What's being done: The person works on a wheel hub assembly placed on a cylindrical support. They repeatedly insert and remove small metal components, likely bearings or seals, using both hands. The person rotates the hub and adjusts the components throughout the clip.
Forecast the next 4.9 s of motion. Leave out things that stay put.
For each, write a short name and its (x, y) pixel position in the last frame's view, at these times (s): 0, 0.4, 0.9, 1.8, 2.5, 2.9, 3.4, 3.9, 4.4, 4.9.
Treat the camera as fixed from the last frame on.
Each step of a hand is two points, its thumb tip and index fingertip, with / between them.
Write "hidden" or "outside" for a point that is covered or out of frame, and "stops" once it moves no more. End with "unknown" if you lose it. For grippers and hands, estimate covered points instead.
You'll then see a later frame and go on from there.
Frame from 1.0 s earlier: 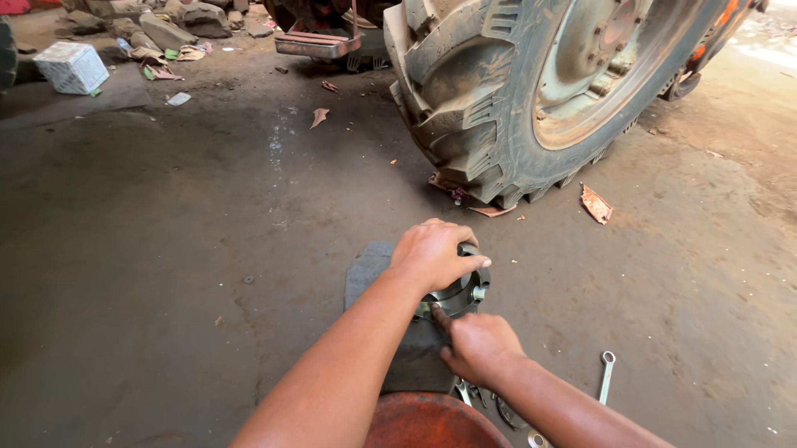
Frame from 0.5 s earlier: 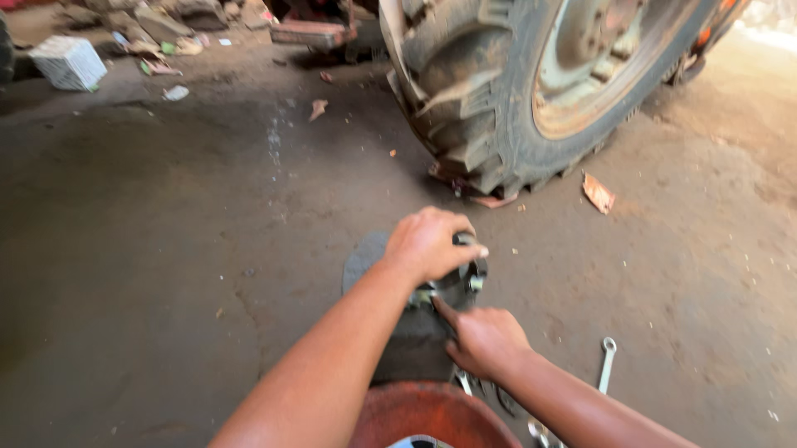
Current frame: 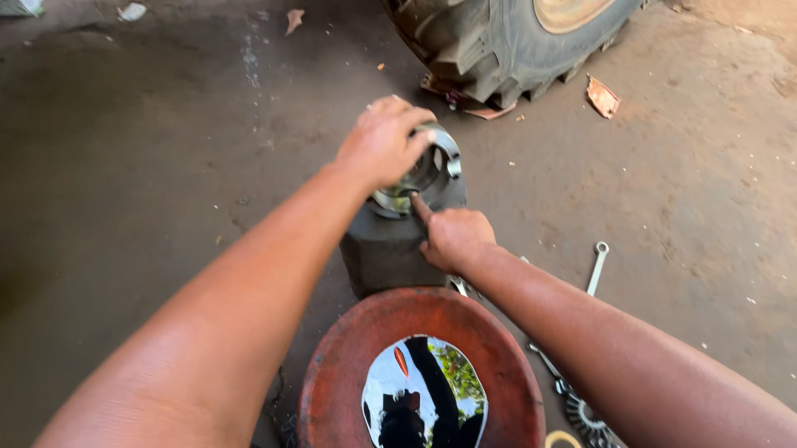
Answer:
left hand: (429, 140)/(429, 121) (449, 148)/(454, 130) (440, 139)/(443, 117) (447, 144)/(449, 123) (441, 146)/(443, 126) (448, 144)/(450, 123) (442, 142)/(444, 124) (439, 150)/(440, 129) (439, 159)/(442, 138) (442, 158)/(445, 141)
right hand: (427, 249)/(415, 196) (421, 253)/(421, 211) (426, 253)/(413, 196) (422, 255)/(418, 198) (420, 253)/(415, 200) (420, 249)/(421, 208) (416, 251)/(417, 208) (431, 260)/(422, 224) (439, 262)/(422, 223) (437, 259)/(423, 211)

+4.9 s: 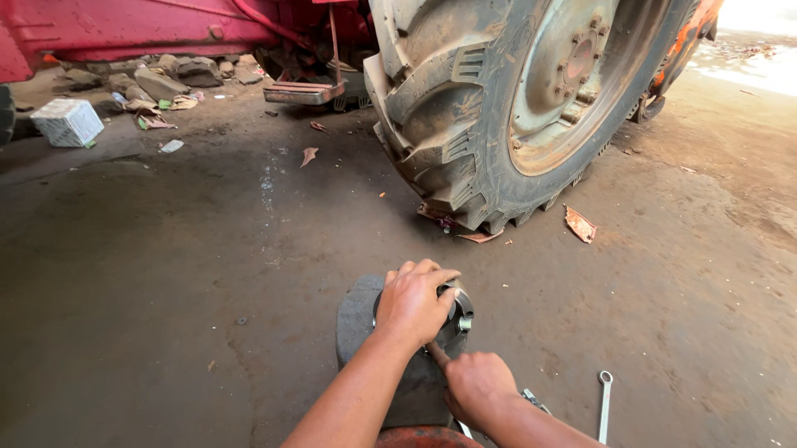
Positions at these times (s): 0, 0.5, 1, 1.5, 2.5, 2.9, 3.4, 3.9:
left hand: (456, 293)/(457, 276) (453, 294)/(455, 276) (453, 296)/(455, 278) (454, 294)/(455, 276) (446, 294)/(452, 276) (438, 289)/(448, 272) stops
right hand: (452, 392)/(436, 338) (444, 398)/(431, 350) (443, 395)/(425, 343) (447, 397)/(426, 343) (447, 395)/(426, 337) (449, 397)/(426, 335) (446, 403)/(426, 344) (442, 407)/(424, 349)

